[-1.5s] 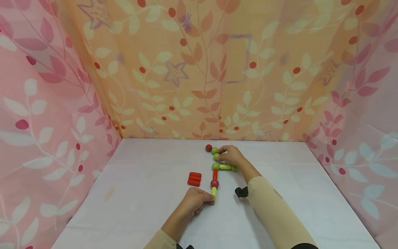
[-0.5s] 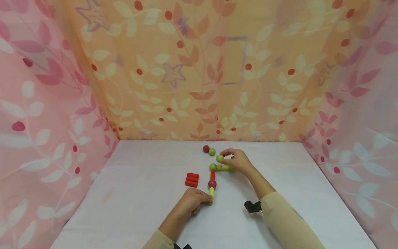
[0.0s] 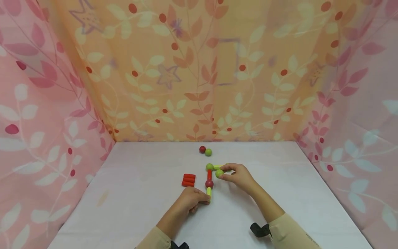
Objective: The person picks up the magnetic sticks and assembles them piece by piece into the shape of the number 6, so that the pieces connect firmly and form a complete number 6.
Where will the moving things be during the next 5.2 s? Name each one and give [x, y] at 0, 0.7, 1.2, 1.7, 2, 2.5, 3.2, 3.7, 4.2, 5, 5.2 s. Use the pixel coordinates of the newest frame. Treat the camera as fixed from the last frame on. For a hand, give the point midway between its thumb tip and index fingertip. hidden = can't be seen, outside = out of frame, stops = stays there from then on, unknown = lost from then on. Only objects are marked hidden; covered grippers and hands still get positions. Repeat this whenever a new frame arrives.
green magnetic ball: [220, 174] [220, 189] [215, 197] [212, 199] [210, 197] stops
left hand: [209, 200] [210, 193] [210, 191] [209, 192] [208, 191] [208, 189] [206, 189] [191, 185] [182, 184] [184, 186] [184, 187]
right hand: [219, 174] [220, 190] [216, 198] [212, 198] stops

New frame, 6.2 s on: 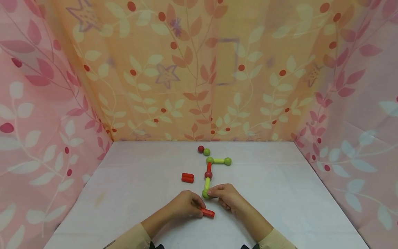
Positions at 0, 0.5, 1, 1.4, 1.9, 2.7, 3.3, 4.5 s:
red magnetic stick: [208, 213] [210, 214] [210, 213] [210, 213] [210, 213] [210, 213] [210, 213] [214, 192]
left hand: [203, 214] [206, 215] [201, 205] [201, 186] [206, 185] stops
right hand: [207, 194] [207, 194] [207, 194] [207, 194] [207, 194] [213, 197] [212, 213] [212, 194]

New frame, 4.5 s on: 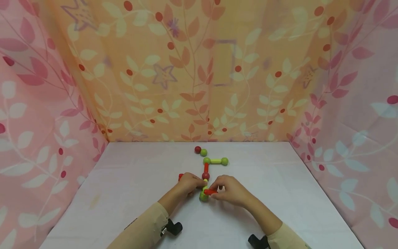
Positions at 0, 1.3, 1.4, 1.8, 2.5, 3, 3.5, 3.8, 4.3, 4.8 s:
red magnetic stick: [211, 192] [214, 176] stops
left hand: [204, 186] [204, 185] [204, 185] [205, 185] [204, 185] [204, 186] [204, 185] [203, 186] [200, 182] [186, 176]
right hand: [210, 195] [214, 177] stops

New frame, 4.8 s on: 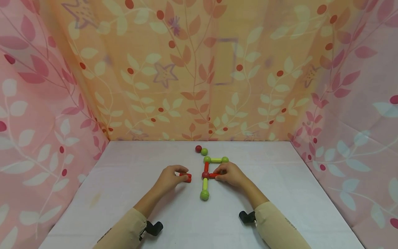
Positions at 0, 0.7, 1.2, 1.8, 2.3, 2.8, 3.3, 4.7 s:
red magnetic stick: [186, 181] [185, 180] [185, 180] [186, 179] [199, 188] [216, 203] [219, 203] [220, 204]
left hand: [187, 175] [179, 180] [181, 181] [181, 181] [195, 191] [212, 203] [215, 203] [206, 193]

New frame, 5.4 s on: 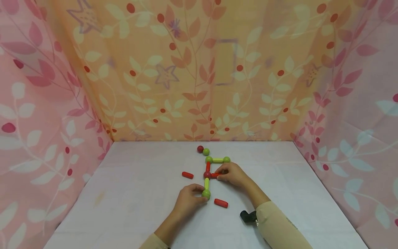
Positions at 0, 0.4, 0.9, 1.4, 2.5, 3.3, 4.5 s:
red magnetic stick: [221, 203] [221, 203] [221, 203] [221, 204] [220, 199] [216, 195] [216, 197]
left hand: [206, 195] [206, 196] [206, 196] [206, 196] [206, 196] [206, 196] [214, 173]
right hand: [216, 176] [216, 176] [218, 180] [220, 202] [220, 201] [216, 196] [217, 198]

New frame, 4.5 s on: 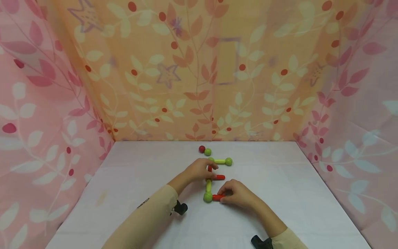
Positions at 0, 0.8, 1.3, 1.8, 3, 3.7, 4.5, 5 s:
green magnetic ball: [208, 152] [208, 152] [208, 152] [208, 152] [211, 149] [224, 159] [228, 177] [226, 178]
right hand: [219, 199] [219, 199] [218, 158] [209, 144] [210, 147] [223, 160] [227, 177] [225, 179]

